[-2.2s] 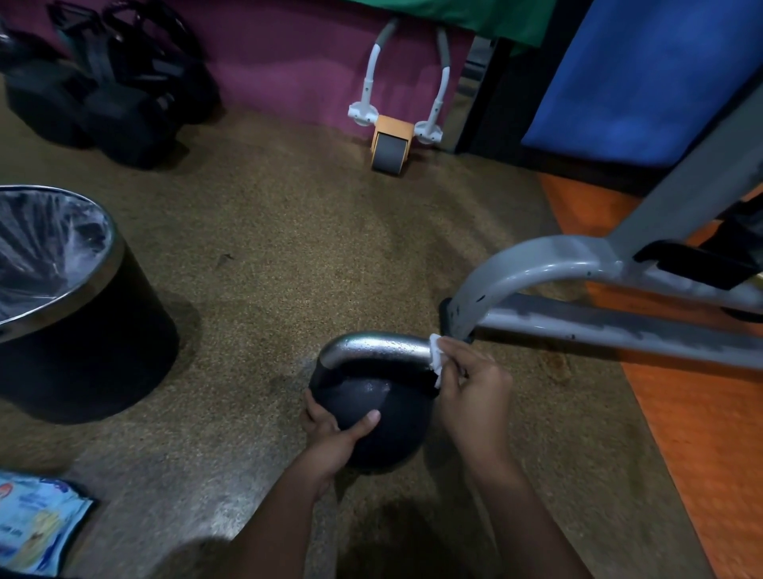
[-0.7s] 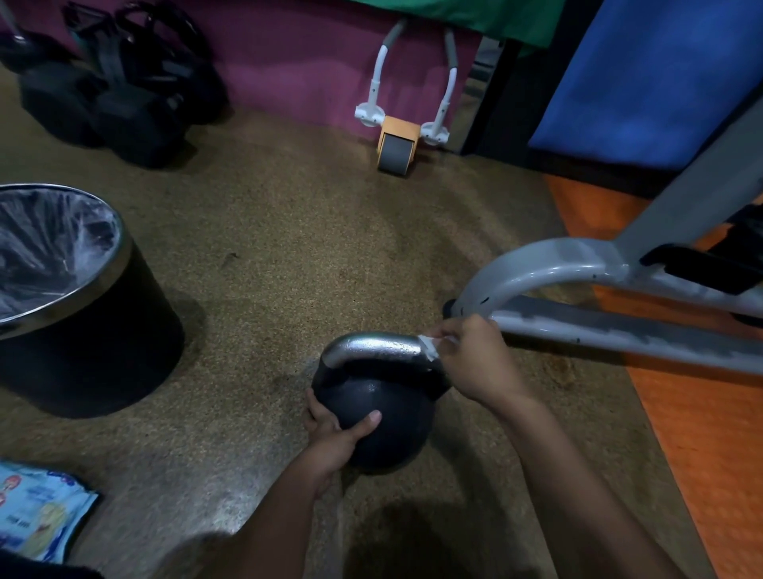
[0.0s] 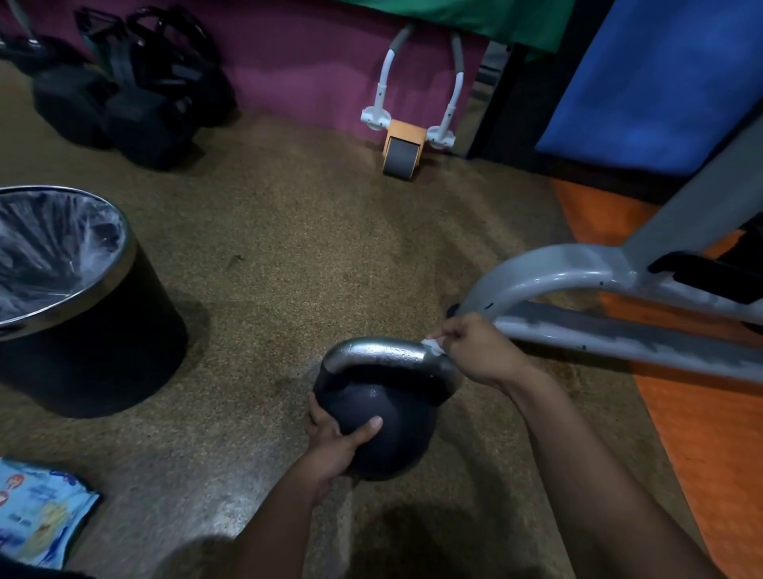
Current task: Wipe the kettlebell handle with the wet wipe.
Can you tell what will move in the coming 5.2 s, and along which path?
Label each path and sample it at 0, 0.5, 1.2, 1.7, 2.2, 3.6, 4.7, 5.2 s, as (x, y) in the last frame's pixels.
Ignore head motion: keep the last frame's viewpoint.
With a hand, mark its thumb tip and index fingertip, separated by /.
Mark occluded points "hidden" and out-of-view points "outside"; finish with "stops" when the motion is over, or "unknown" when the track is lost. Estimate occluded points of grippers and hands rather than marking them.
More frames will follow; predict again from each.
white wet wipe: (433, 346) (432, 343) (439, 343) (439, 342) (440, 345) (414, 341) (420, 351) (411, 355)
right hand: (442, 336)/(421, 342) (427, 338)/(414, 347) (430, 345)/(418, 354) (433, 342)/(419, 350) (428, 352)/(416, 356) (423, 329)/(405, 334) (431, 349)/(421, 348) (425, 366)/(411, 349)

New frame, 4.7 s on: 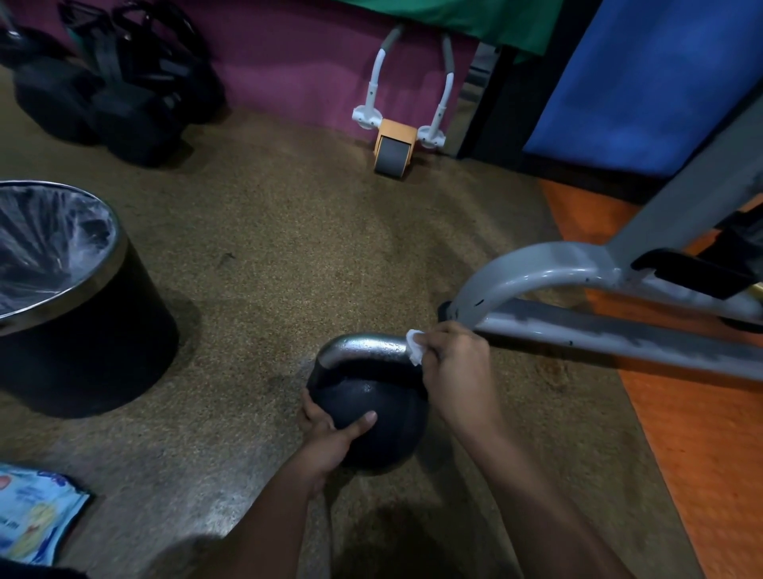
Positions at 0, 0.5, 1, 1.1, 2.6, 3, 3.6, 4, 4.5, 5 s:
white wet wipe: (414, 346) (405, 349) (417, 369) (422, 391) (413, 369) (430, 380) (409, 351) (407, 350) (386, 344) (384, 343)
right hand: (424, 344)/(415, 343) (418, 360)/(405, 344) (426, 377)/(411, 360) (435, 387)/(434, 367) (409, 379)/(402, 372) (436, 382)/(440, 364) (418, 369)/(414, 346) (413, 365)/(407, 344) (393, 355)/(383, 339) (396, 347)/(380, 345)

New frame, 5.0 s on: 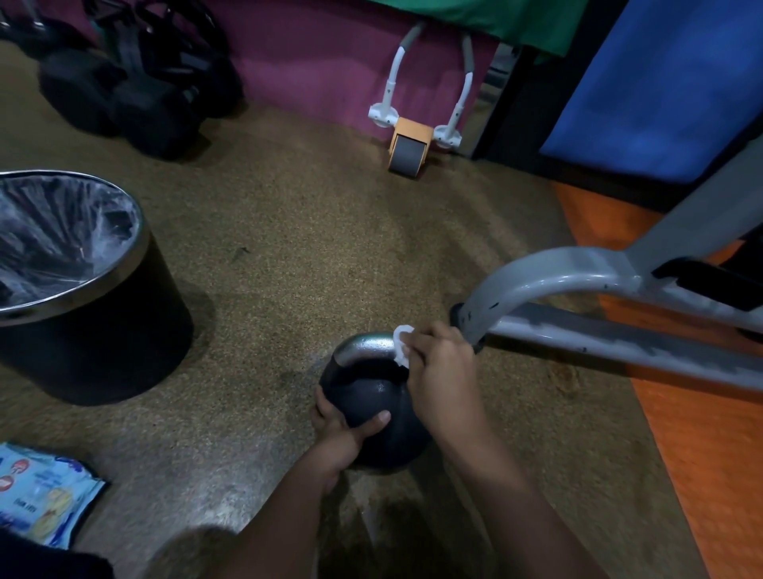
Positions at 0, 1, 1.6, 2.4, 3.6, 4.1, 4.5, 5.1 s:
white wet wipe: (402, 344) (420, 335) (406, 335) (415, 336) (389, 349) (390, 350) (390, 378) (384, 368)
right hand: (414, 348)/(398, 345) (418, 331)/(424, 343) (399, 338)/(396, 348) (403, 342)/(398, 352) (401, 357)/(394, 364) (404, 356)/(388, 349) (403, 380)/(391, 366) (381, 376)/(374, 359)

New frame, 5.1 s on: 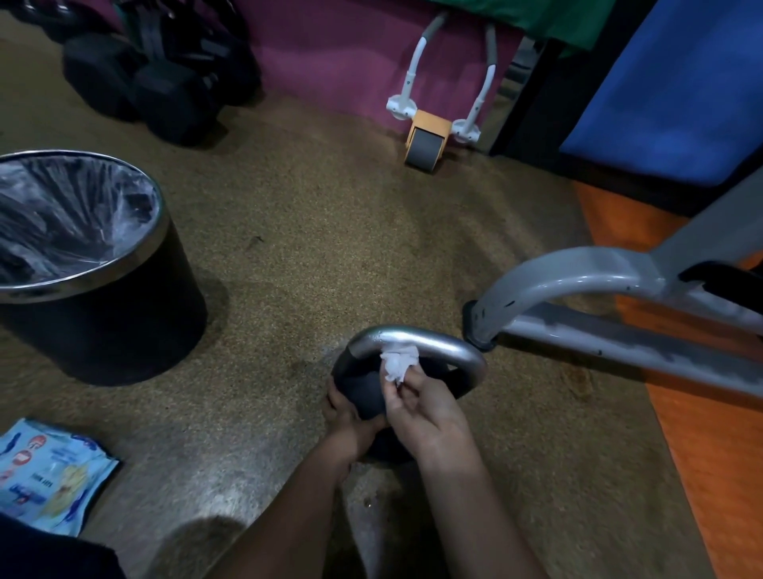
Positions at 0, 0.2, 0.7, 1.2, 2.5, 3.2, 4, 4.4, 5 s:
white wet wipe: (399, 362) (408, 362) (394, 354) (412, 320) (392, 330) (391, 334) (392, 324) (391, 322) (390, 356)
right hand: (397, 369)/(389, 352) (401, 359)/(395, 344) (391, 355)/(380, 349) (412, 327)/(413, 321) (404, 324)/(395, 335) (388, 324)/(390, 338) (392, 308)/(397, 320) (388, 321)/(396, 332) (390, 332)/(381, 348)

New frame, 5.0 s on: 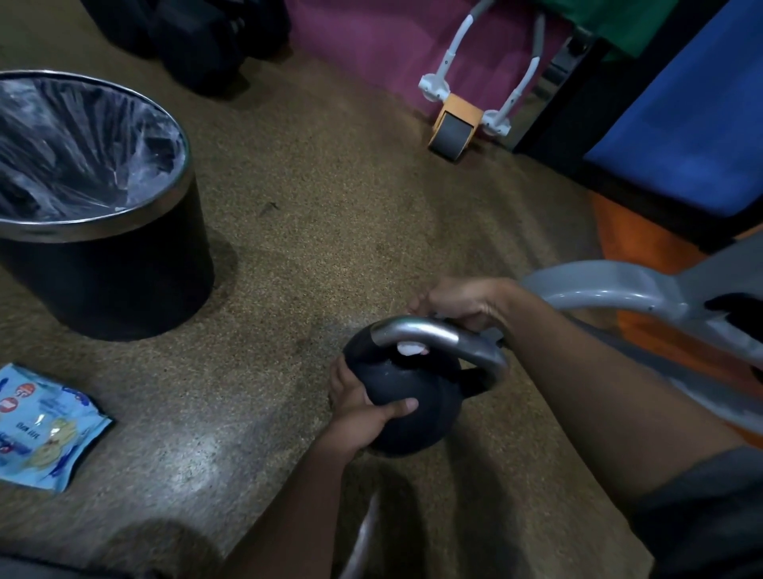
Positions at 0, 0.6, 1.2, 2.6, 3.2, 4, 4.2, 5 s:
white wet wipe: (412, 347) (419, 310) (393, 324) (400, 329) (410, 375) (392, 354) (407, 350) (395, 364)
left hand: (416, 402)/(345, 348) (420, 403)/(350, 347) (420, 405)/(343, 348) (416, 401)/(340, 350) (423, 403)/(340, 350) (401, 388)/(339, 351) (413, 398)/(340, 350) (414, 402)/(338, 350)
right hand: (415, 322)/(404, 338) (420, 304)/(409, 311) (391, 316)/(383, 316) (396, 325)/(405, 332) (416, 362)/(410, 344) (392, 354)/(395, 341) (405, 351)/(405, 340) (406, 357)/(411, 335)

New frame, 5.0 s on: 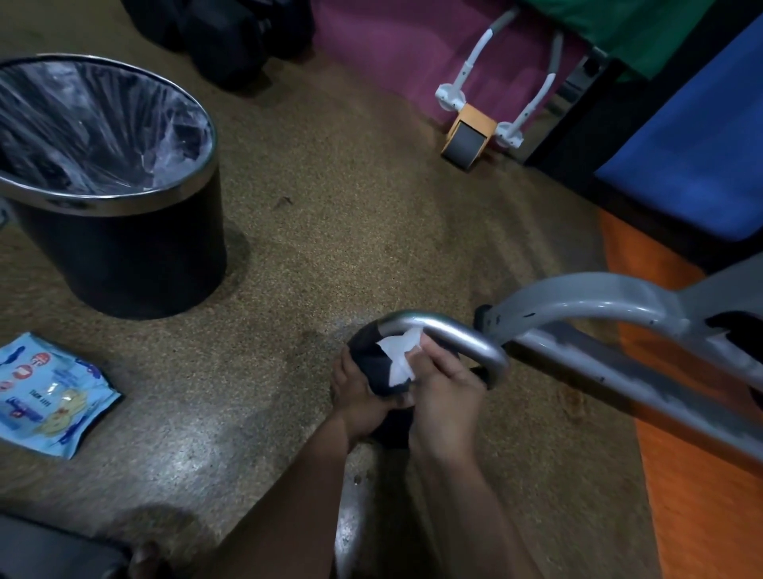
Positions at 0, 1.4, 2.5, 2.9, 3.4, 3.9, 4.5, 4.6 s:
white wet wipe: (401, 355) hidden (377, 322) (376, 322) (371, 328) (381, 320) (396, 308) (387, 312)
left hand: (416, 395)/(344, 343) (418, 398)/(344, 344) (387, 361)/(358, 330) stops
right hand: (412, 348)/(418, 328) (366, 333)/(372, 339) (380, 314)/(371, 317) (383, 312)/(370, 316) (372, 320)/(362, 323) (387, 308)/(374, 313) (402, 300)/(404, 304) (393, 302)/(392, 307)

